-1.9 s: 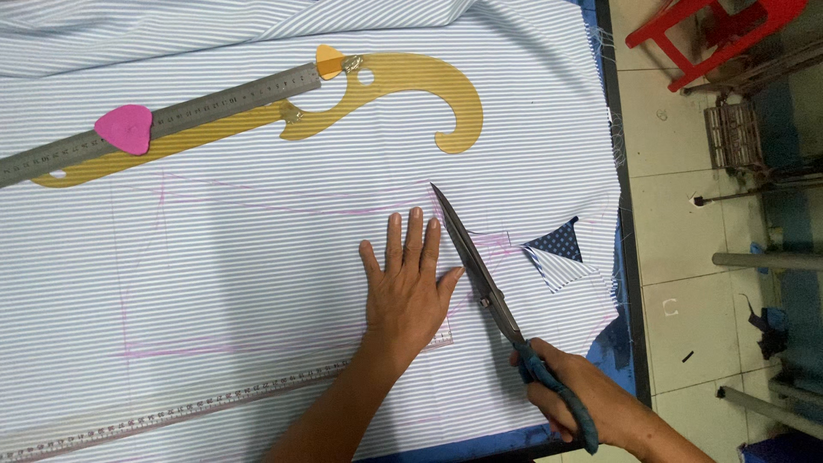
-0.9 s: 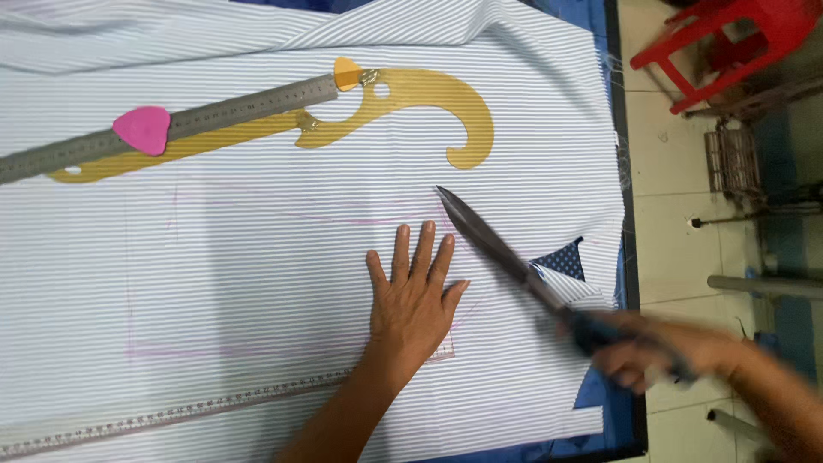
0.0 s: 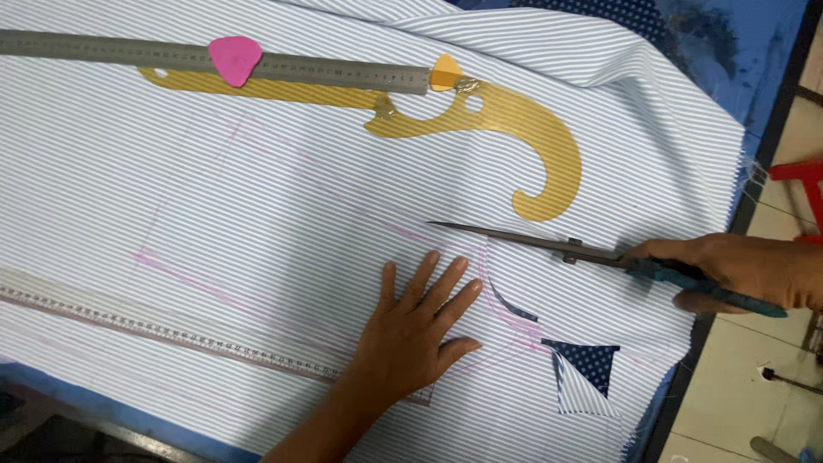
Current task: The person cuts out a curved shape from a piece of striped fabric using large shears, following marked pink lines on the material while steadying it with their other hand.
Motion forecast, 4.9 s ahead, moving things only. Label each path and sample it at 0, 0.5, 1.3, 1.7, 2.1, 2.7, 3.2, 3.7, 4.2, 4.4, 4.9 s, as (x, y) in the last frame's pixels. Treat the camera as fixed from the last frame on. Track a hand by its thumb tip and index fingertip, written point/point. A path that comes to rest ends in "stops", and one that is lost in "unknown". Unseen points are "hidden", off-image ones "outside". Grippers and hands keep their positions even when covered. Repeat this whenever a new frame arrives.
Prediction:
large shears with teal handles: (579, 252) (583, 256) (544, 255) (545, 253) (537, 257) (541, 263) (504, 255) (480, 257) (464, 254) (454, 247) (443, 233)
left hand: (480, 344)/(478, 284) (479, 346)/(476, 285) (479, 348)/(474, 286) (478, 345)/(473, 285) (477, 347)/(472, 284) (470, 348)/(466, 286) (464, 355)/(457, 288) (335, 245)/(273, 186) (342, 249)/(279, 184) stops
right hand: (686, 297)/(625, 264) (702, 307)/(636, 272) (627, 309)/(589, 268) (629, 308)/(588, 268) (619, 310)/(586, 277) (625, 325)/(600, 300) (573, 322)/(550, 289) (542, 329)/(529, 316) (550, 336)/(522, 314) (516, 323)/(497, 302) (496, 299)/(474, 270)

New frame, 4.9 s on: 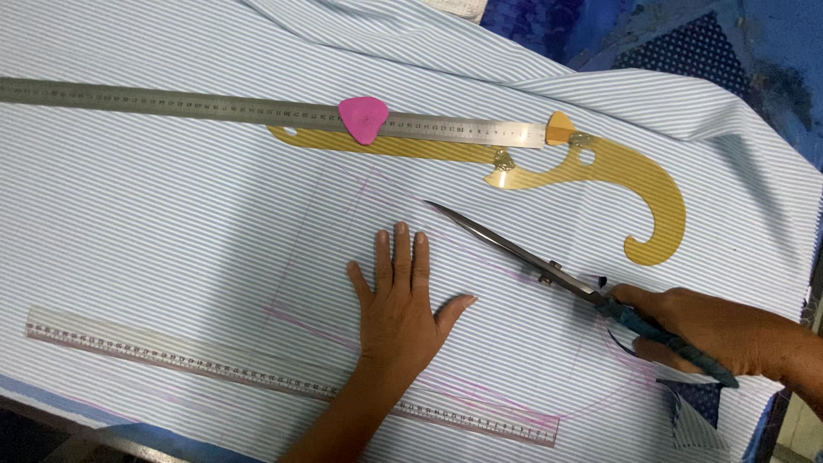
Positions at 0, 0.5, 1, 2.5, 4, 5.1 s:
large shears with teal handles: (561, 278) (539, 261) (522, 248) (589, 326) (512, 431) (512, 431)
blue and white striped fabric: (309, 229) (309, 229) (309, 229) (309, 229) (334, 218) (304, 206)
left hand: (475, 298)/(419, 235) (473, 297)/(417, 234) (473, 298)/(417, 234) (457, 286)/(418, 234) (580, 378)/(576, 302) (528, 239)/(525, 204)
right hand: (630, 344)/(597, 314) (612, 327)/(586, 301) (591, 310)/(575, 288) (624, 426)/(629, 375) (772, 272)/(754, 254) (637, 227)/(624, 221)

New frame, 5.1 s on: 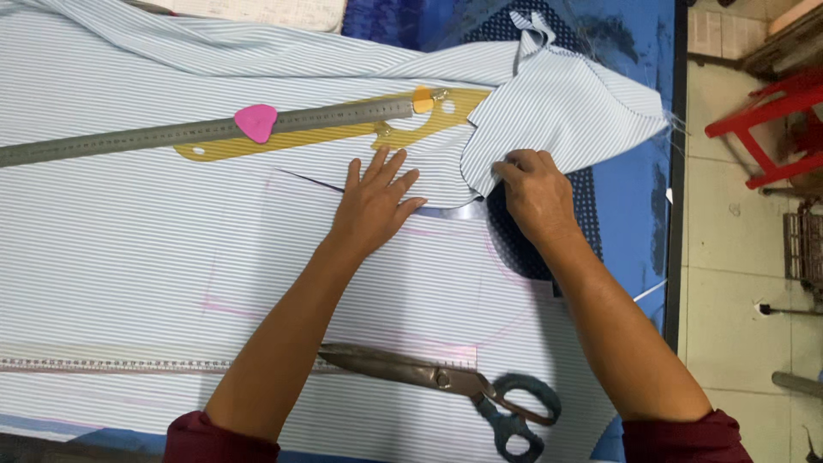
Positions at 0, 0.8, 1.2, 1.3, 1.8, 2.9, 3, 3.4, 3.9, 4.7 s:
large shears with teal handles: (447, 379) (447, 379) (447, 379) (447, 379) (447, 379) (447, 379) (447, 379) (435, 367) (502, 388) (538, 443)
clear plastic ruler: (212, 365) (212, 365) (212, 365) (212, 365) (212, 365) (212, 365) (212, 365) (251, 355) (215, 365) (467, 314)
blue and white striped fabric: (231, 219) (202, 231) (202, 231) (213, 236) (202, 206) stops
left hand: (422, 203)/(415, 175) (339, 241)/(304, 199) (343, 249)/(302, 205) (344, 253)/(302, 207) (460, 340)/(455, 298) (523, 332)/(528, 325) (532, 341)/(536, 337) (309, 363)/(310, 345) (239, 374)/(234, 362) (491, 293)/(499, 285)
right hand: (507, 173)/(497, 171) (489, 246)/(481, 217) (580, 316)/(575, 290) (615, 334)/(612, 310) (658, 338)/(656, 313) (608, 349)/(617, 324) (606, 349)/(623, 324) (434, 404)/(439, 367) (472, 402)/(490, 382) (518, 458)/(531, 444)

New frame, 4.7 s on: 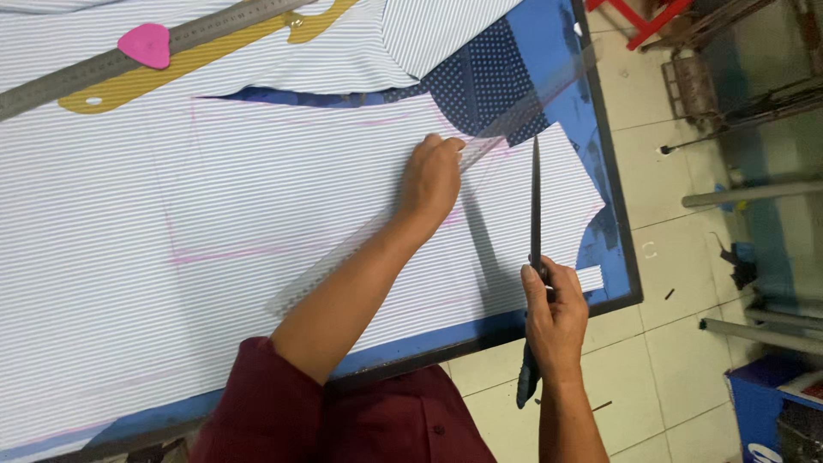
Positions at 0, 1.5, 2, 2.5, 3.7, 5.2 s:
large shears with teal handles: (536, 264) (153, 379) outside outside outside (297, 437)
blue and white striped fabric: (129, 186) (129, 186) (143, 239) (148, 235) (139, 232) (117, 229)
left hand: (458, 154)/(463, 145) (93, 305)/(85, 312) (211, 424)/(202, 418) (219, 404)/(212, 398) (212, 401)/(211, 406) (210, 409)/(205, 415)
right hand: (527, 268)/(533, 256) outside/(189, 433) unknown

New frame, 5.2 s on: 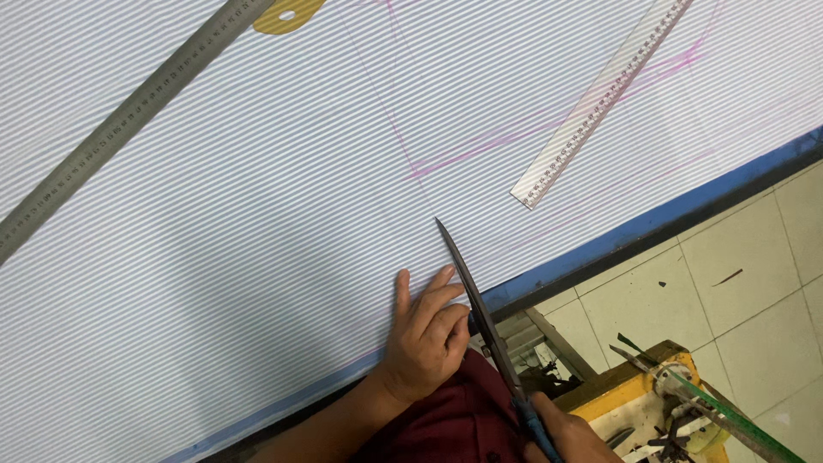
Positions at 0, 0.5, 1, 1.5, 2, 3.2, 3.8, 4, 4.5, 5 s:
large shears with teal handles: (492, 341) (485, 323) (482, 310) (477, 300) (473, 285) (446, 264) (419, 242) (412, 243) (395, 219) (393, 201)
blue and white striped fabric: (257, 174) (247, 175) (242, 171) (241, 169) (216, 165) (159, 129) (157, 118) (153, 113) (149, 104) (151, 102)
left hand: (461, 308)/(466, 312) (460, 315)/(463, 316) (460, 313)/(462, 316) (461, 318)/(463, 317) (395, 305)/(396, 302) (377, 180)/(375, 173) (372, 179)/(374, 173) (373, 179)/(373, 175) (372, 179)/(368, 172) (371, 181)/(366, 171)
right hand: (522, 440)/(525, 421) (511, 420)/(514, 402) (508, 401)/(504, 380) (512, 392)/(511, 389) (494, 370)/(493, 367) (453, 350)/(462, 352) (414, 317)/(418, 344) (396, 325)/(404, 329) (377, 305)/(372, 303) (368, 285)/(377, 291)

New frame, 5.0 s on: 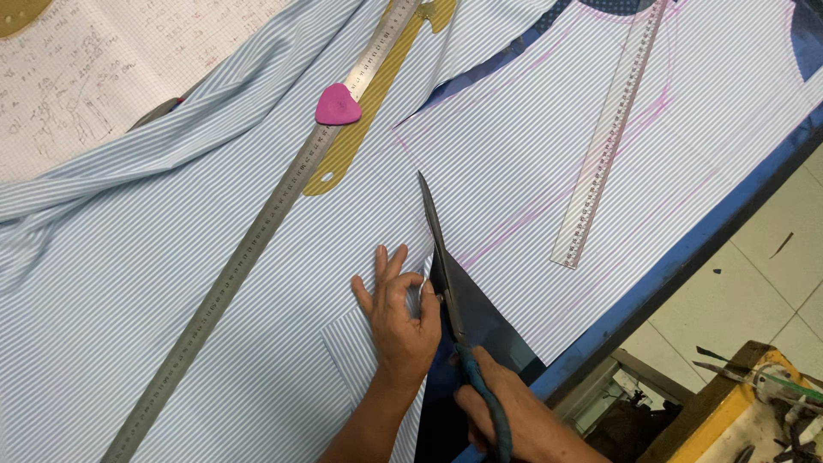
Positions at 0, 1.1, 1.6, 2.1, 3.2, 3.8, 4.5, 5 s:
large shears with teal handles: (450, 298) (461, 256) (460, 239) (459, 231) (510, 377) (546, 350) (558, 251) (532, 225)
blue and white striped fabric: (251, 289) (247, 290) (252, 291) (253, 292) hidden (182, 394) stops
right hand: (453, 383)/(462, 387) (486, 341)/(486, 340) (494, 320)/(477, 315) (493, 311)/(478, 306) (544, 428)/(547, 412) (626, 406)/(616, 385) (641, 298)/(598, 278) unknown

